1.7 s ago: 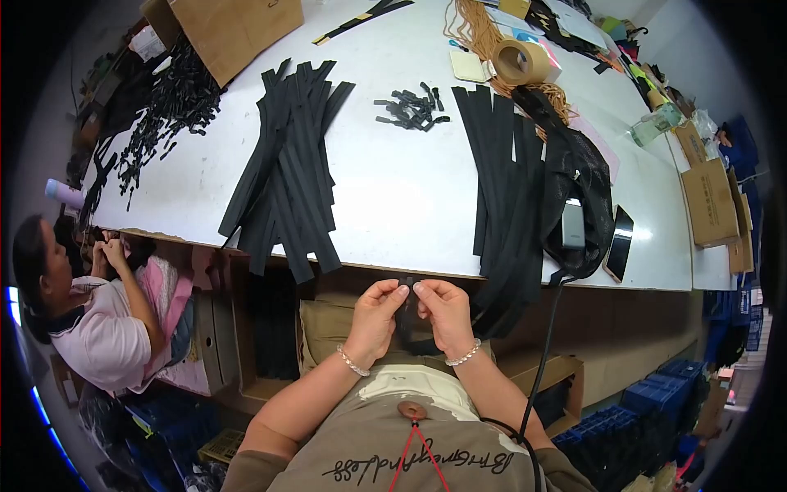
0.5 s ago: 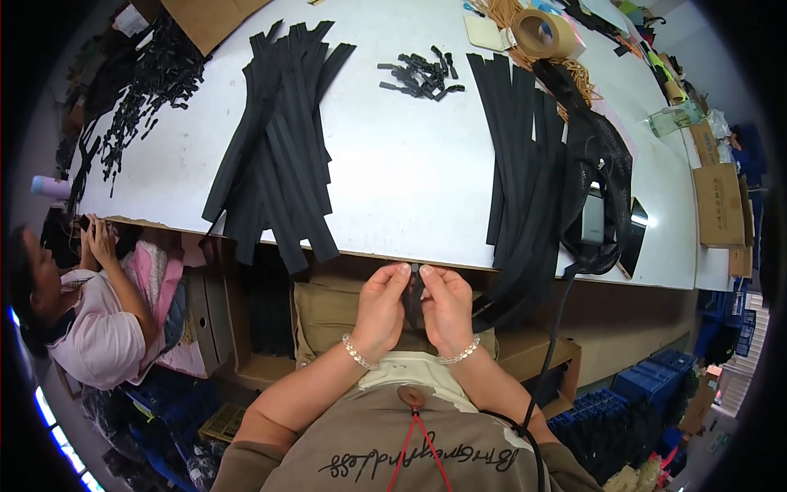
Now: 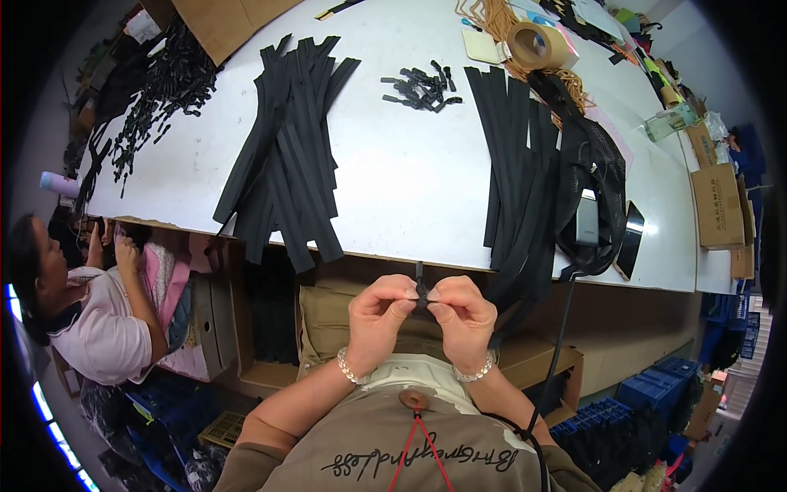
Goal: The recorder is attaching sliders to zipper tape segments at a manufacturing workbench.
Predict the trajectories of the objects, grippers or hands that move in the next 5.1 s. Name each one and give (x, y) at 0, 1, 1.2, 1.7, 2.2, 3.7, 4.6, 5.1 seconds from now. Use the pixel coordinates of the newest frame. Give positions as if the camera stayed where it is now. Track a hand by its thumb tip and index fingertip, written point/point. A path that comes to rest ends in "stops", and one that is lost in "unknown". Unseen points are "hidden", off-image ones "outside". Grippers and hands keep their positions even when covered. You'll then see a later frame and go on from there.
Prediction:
black zipper tape: (421, 305) (422, 313) (423, 316) (421, 320) (423, 328) (427, 317) stops
black zipper slider: (421, 290) (424, 299) (428, 305) (424, 316) (429, 314) (429, 302) (431, 295) (432, 291)
left hand: (414, 303)/(409, 297) (417, 312)/(411, 305) (420, 318)/(416, 313) (421, 327)/(415, 325) (422, 329)/(418, 324) (422, 317)/(420, 302) (432, 326)/(439, 293) (425, 320)/(431, 304)
right hand: (430, 305)/(436, 300) (427, 321)/(435, 313) (429, 322)/(439, 316) (430, 322)/(428, 313) (429, 329)/(439, 319) (432, 320)/(434, 309) (438, 315)/(441, 325) (428, 318)/(436, 324)

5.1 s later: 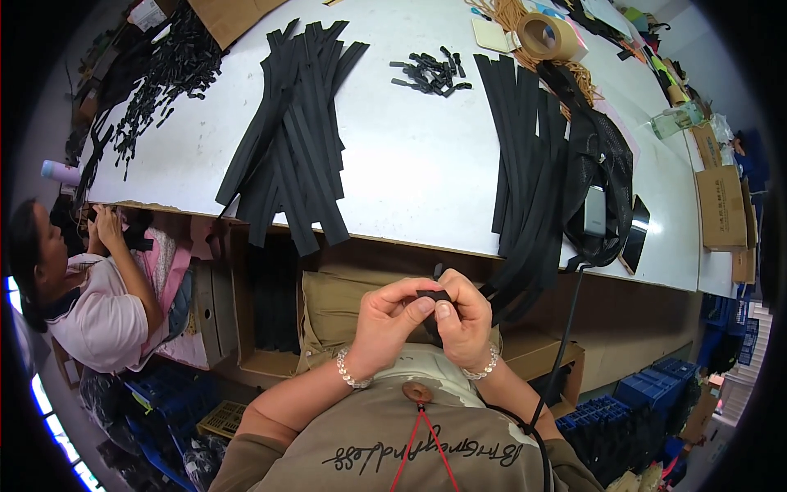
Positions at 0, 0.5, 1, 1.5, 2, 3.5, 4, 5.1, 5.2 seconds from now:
black zipper tape: (432, 305) (431, 304) (436, 299) (436, 305) (435, 309) (426, 321) (427, 318) (435, 273) (434, 277)
black zipper slider: (439, 276) (437, 273) (435, 277) (432, 280) (434, 283) (428, 304) (433, 295) (440, 249) (437, 256)
left hand: (432, 306)/(438, 290) (429, 300)/(438, 287) (434, 290)/(436, 277) (435, 308)/(435, 310) (439, 307)/(436, 303) (421, 326)/(421, 322) (419, 317)/(421, 311) (428, 270)/(432, 261) (428, 271)/(430, 264)
right hand: (435, 304)/(442, 311) (436, 302)/(444, 309) (450, 289)/(446, 301) (445, 305)/(438, 290) (456, 296)/(448, 286) (430, 331)/(433, 315) (431, 325)/(437, 309) (442, 277)/(454, 262) (443, 275)/(453, 266)

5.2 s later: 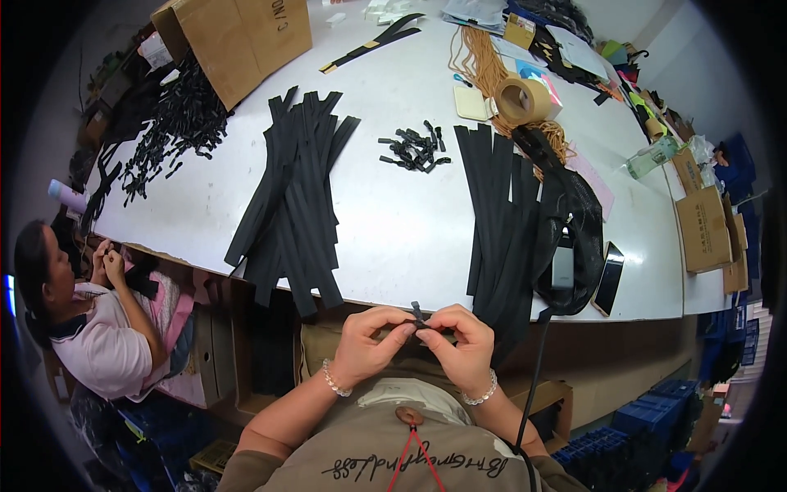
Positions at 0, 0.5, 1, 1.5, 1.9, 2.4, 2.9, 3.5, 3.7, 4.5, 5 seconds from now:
black zipper tape: (416, 335) (398, 355) stops
left hand: (411, 330)/(412, 324) (404, 331)/(406, 337) (399, 321)/(404, 327) stops
right hand: (423, 333)/(431, 326) (417, 328)/(413, 329) (415, 319)/(411, 322) (415, 321)/(412, 324) (415, 320)/(413, 321) (414, 320)/(411, 326) (413, 327)/(411, 325) (415, 325)/(413, 323) stops

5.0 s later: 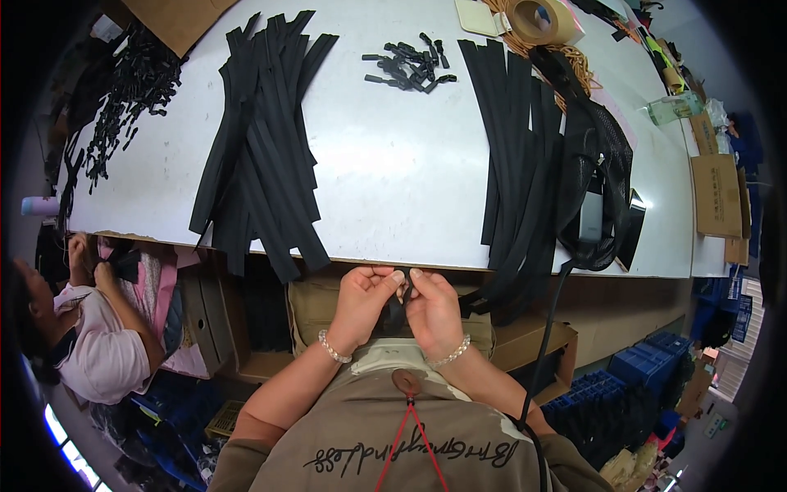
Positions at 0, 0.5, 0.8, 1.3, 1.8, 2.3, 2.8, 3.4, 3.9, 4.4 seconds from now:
black zipper tape: (396, 310) (399, 319) (401, 324) (400, 327) (401, 334) (401, 341) (400, 343) (402, 341) (399, 349) (401, 351)
black zipper slider: (406, 272) (403, 304) (404, 309) (401, 318) (409, 315) (408, 318) (408, 318) (406, 318) (401, 327) (402, 329)
left hand: (399, 276)/(402, 275) (391, 310)/(389, 307) (394, 317)/(394, 315) (395, 330)/(387, 321) (395, 335)/(390, 330) (393, 340)/(398, 337) (393, 337)/(398, 334) (396, 326)/(397, 326) (392, 341)/(382, 343) (393, 343)/(389, 342)
right hand: (417, 272)/(415, 272) (404, 322)/(413, 312) (408, 324)/(414, 317) (412, 337)/(415, 321) (410, 343)/(412, 330) (413, 346)/(412, 335) (412, 341)/(410, 329) (418, 320)/(411, 308) (413, 331)/(408, 320) (413, 336)/(411, 325)

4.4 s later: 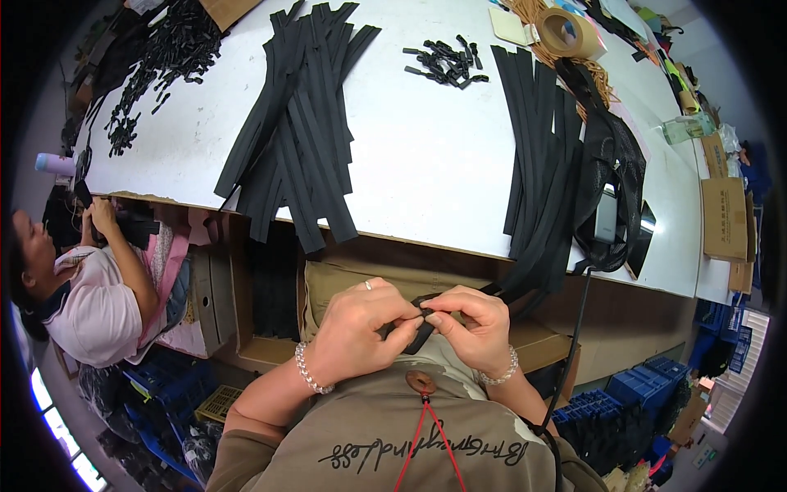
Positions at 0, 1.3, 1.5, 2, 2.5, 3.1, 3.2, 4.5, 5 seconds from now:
black zipper tape: (419, 331) (410, 311) (410, 298) (414, 290) (416, 292) (417, 292) (417, 292) (429, 295) (415, 290)
black zipper slider: (423, 309) (423, 283) (424, 261) (426, 254) (426, 254) (426, 255) (425, 256) (434, 284) (425, 259)
left hand: (413, 323)/(410, 320) (415, 288)/(414, 291) (418, 267)/(419, 268) (413, 258)/(417, 257) (416, 260)/(419, 258) (414, 260)/(418, 257) (415, 260)/(417, 259) (421, 295)/(419, 292) (415, 261)/(418, 261)
right hand: (433, 318)/(431, 306) (426, 296)/(424, 293) (435, 272)/(431, 270) (439, 263)/(436, 259) (438, 262)/(435, 262) (439, 261)/(437, 260) (439, 261)/(437, 260) (439, 297)/(446, 293) (435, 267)/(432, 266)

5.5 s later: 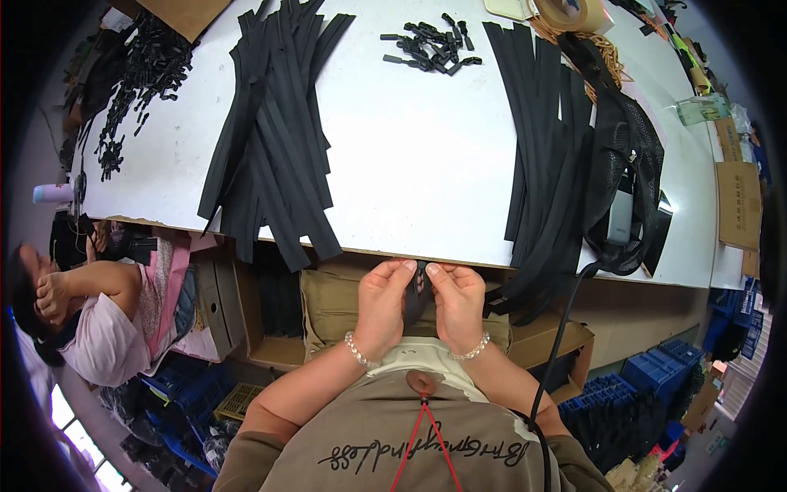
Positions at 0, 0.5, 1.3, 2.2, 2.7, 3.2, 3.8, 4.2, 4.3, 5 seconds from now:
black zipper tape: (417, 296) (418, 298) (412, 308) (420, 327) (417, 294) (423, 263) (412, 240) (414, 230) (426, 212) (528, 129)
black zipper slider: (421, 264) (424, 268) (440, 258) (415, 280) (418, 295) (425, 273) (409, 234) (411, 226) (426, 202) hidden
left hand: (411, 266)/(415, 265) (413, 274)/(417, 272) (423, 272)/(423, 259) (417, 223)/(414, 240) (377, 179)/(401, 204) (427, 215)/(437, 209) (388, 126)/(405, 139) (383, 123)/(402, 134) (417, 169)/(428, 173) (240, 82)/(234, 78)
right hand: (433, 268)/(432, 267) (435, 274)/(432, 273) (427, 274)/(416, 242) (423, 264)/(409, 256) (432, 291)/(423, 289) (435, 262)/(422, 262) (426, 246)/(416, 245) (428, 241)/(420, 240) (438, 227)/(431, 226) (513, 119)/(535, 114)

